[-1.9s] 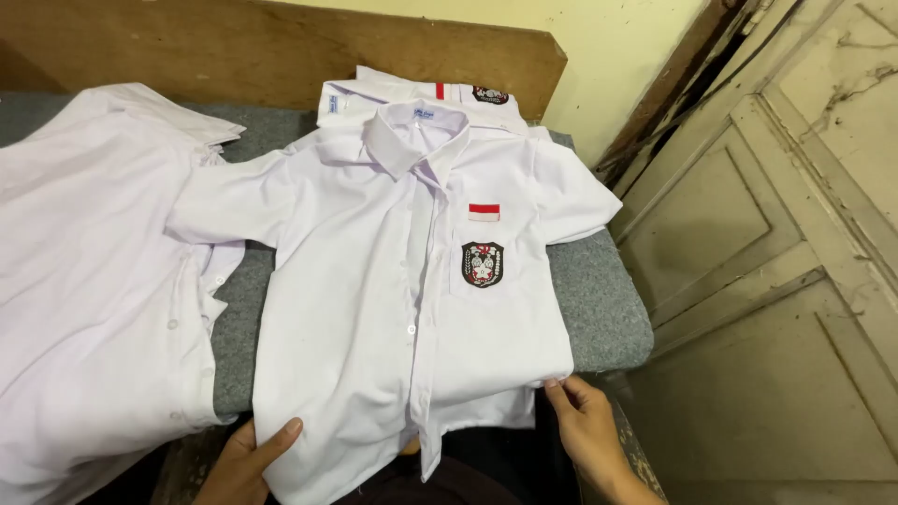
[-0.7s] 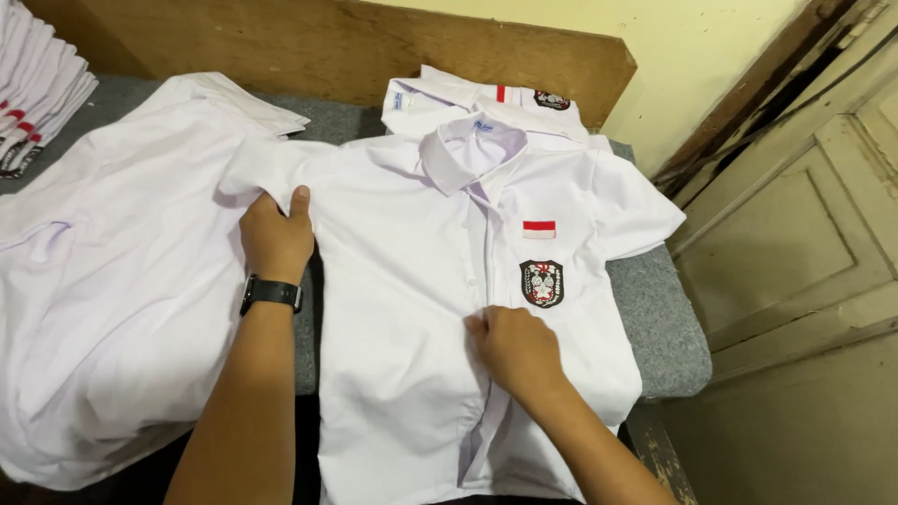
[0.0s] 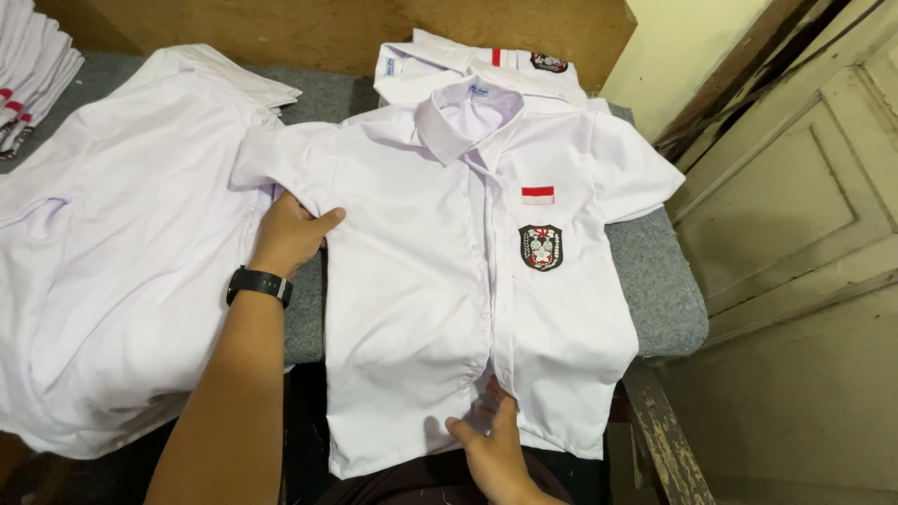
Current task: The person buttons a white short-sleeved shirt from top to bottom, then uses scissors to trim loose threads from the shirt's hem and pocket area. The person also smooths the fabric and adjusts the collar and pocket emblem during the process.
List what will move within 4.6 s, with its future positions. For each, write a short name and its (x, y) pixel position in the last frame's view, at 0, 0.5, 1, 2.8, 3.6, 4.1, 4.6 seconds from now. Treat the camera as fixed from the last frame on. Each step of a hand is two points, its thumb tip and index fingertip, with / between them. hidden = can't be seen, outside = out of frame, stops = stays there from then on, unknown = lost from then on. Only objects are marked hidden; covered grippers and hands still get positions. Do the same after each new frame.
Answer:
left hand: (342, 211)/(326, 194) (328, 202)/(312, 181) (322, 269)/(268, 232) (335, 202)/(315, 219) (429, 232)/(418, 220) (494, 282)/(484, 292) (472, 346)/(454, 286)
right hand: (451, 418)/(492, 380) (464, 425)/(460, 408) (452, 475)/(429, 462) outside (490, 215)/(518, 203) (473, 247)/(466, 256) (610, 356)/(622, 376)

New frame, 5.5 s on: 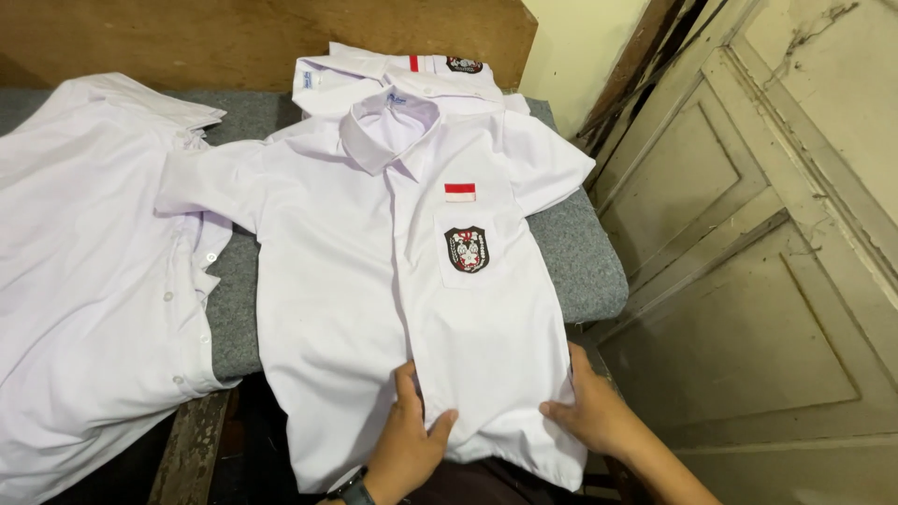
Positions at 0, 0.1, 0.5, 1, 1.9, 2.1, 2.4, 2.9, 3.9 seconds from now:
white short-sleeved shirt with pocket emblem: (400, 267) (401, 266) (398, 253) (406, 239) (398, 246) (399, 235) (400, 225) (401, 228) (400, 237)
left hand: (452, 412)/(422, 368) (448, 436)/(416, 375) (398, 180)/(382, 155) (419, 120)/(396, 124) (386, 204)/(383, 199) (382, 189)/(385, 193) (392, 179)/(395, 174) (401, 179)/(402, 187) (392, 189)/(391, 193)
right hand: (542, 406)/(562, 341) (540, 409)/(567, 331) (538, 256)/(554, 240) (520, 196)/(546, 203) (395, 192)/(408, 195) (414, 186)/(414, 189) (405, 184)/(418, 185) (406, 181)/(412, 190) (403, 189)/(412, 190)

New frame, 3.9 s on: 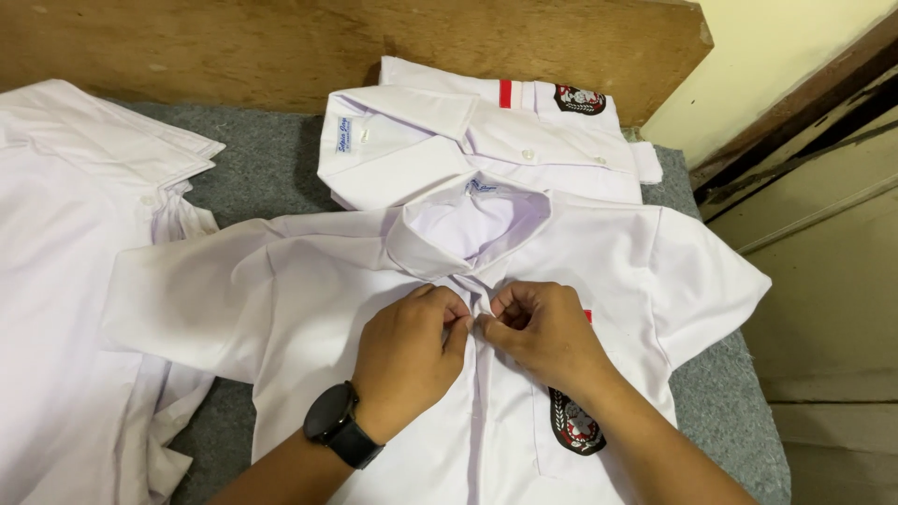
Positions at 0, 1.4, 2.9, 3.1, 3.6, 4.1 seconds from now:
left hand: (463, 322)/(461, 325) (472, 316)/(469, 317) (484, 317)/(470, 315) (471, 310)/(469, 314) (460, 305)/(468, 310) (458, 300)/(464, 311)
right hand: (479, 322)/(495, 329) (484, 322)/(481, 327) stops

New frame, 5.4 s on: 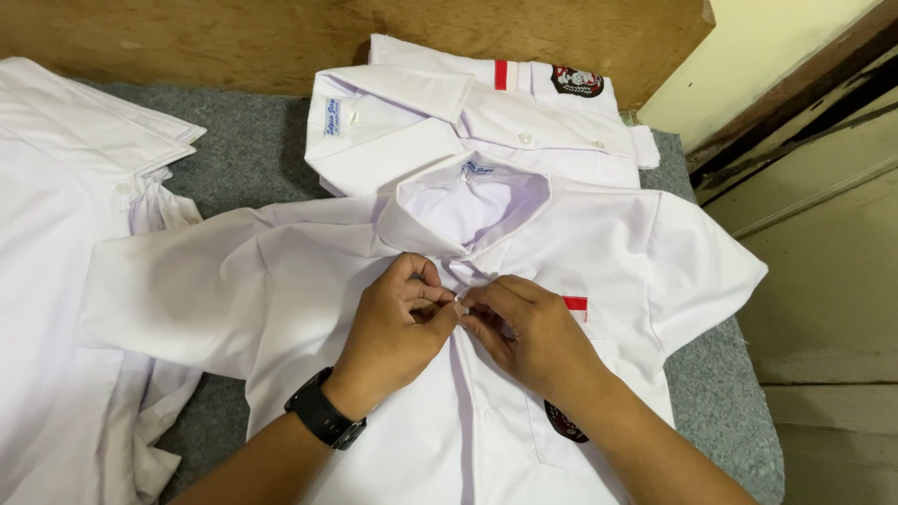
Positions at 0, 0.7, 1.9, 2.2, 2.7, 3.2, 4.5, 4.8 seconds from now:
left hand: (452, 307)/(439, 289) (455, 307)/(426, 292) (464, 207)/(453, 193) (476, 319)/(479, 274) (456, 337)/(472, 263) (461, 337)/(474, 265) (487, 386)/(489, 386) (488, 390)/(490, 394)
right hand: (465, 319)/(467, 307) (468, 317)/(469, 304) (471, 346)/(491, 274) (468, 362)/(479, 282) (502, 340)/(501, 332) (470, 434)/(491, 449) (502, 397)/(500, 410) (490, 402)/(498, 403)

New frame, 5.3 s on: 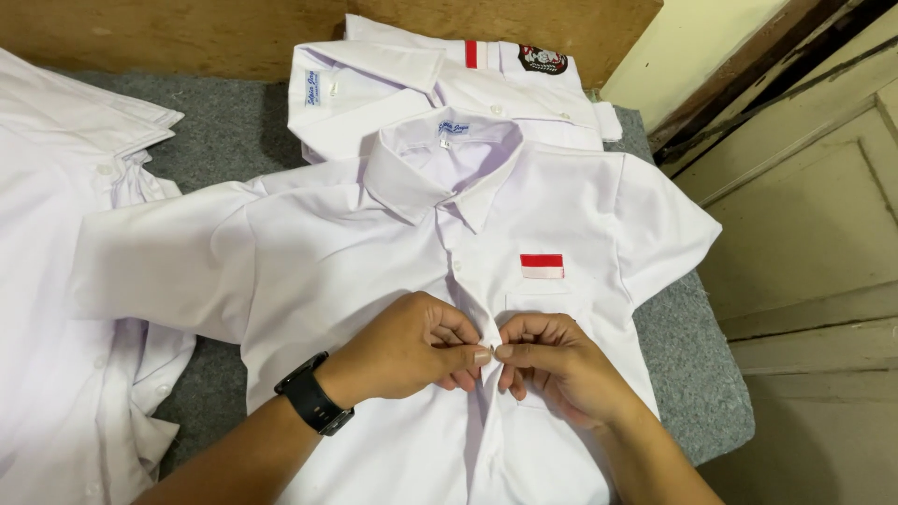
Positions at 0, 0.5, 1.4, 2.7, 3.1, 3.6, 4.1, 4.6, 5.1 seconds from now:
left hand: (492, 354)/(479, 367) (488, 346)/(478, 364) (464, 355)/(457, 352) (473, 354)/(479, 353) (469, 355)/(479, 356) (461, 352)/(456, 339) (469, 355)/(460, 326) (477, 348)/(486, 345) (468, 346)/(488, 332)
right hand: (497, 353)/(499, 360) (494, 345)/(500, 353) (492, 347)/(520, 360) (481, 358)/(496, 368) (481, 355)/(489, 364) (480, 357)/(488, 368) (479, 357)/(486, 369) (469, 356)/(481, 362) (476, 358)/(485, 361)

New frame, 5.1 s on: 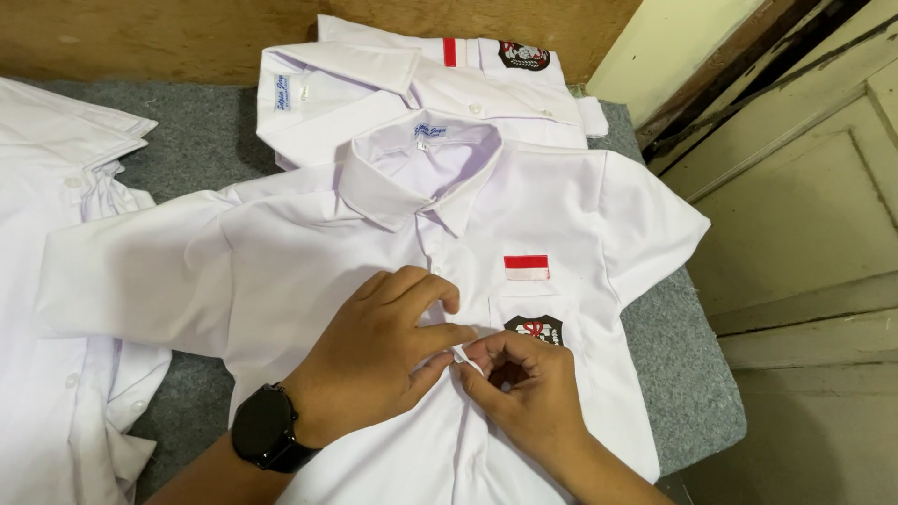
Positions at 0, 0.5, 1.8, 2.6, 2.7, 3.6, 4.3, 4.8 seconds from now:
white short-sleeved shirt with pocket emblem: (446, 358) (446, 357) (453, 371) (457, 405) (455, 407) (454, 407) (459, 415) (458, 406)
left hand: (449, 355)/(469, 341) (452, 346)/(452, 349) (399, 419)/(402, 383) outside outside outside/(459, 471) outside (491, 489)/(486, 492)
right hand: (459, 367)/(468, 369) (463, 365)/(476, 378) (469, 348)/(486, 375) (499, 439)/(502, 432) outside (478, 492)/outside (487, 498)/outside (495, 494)/outside

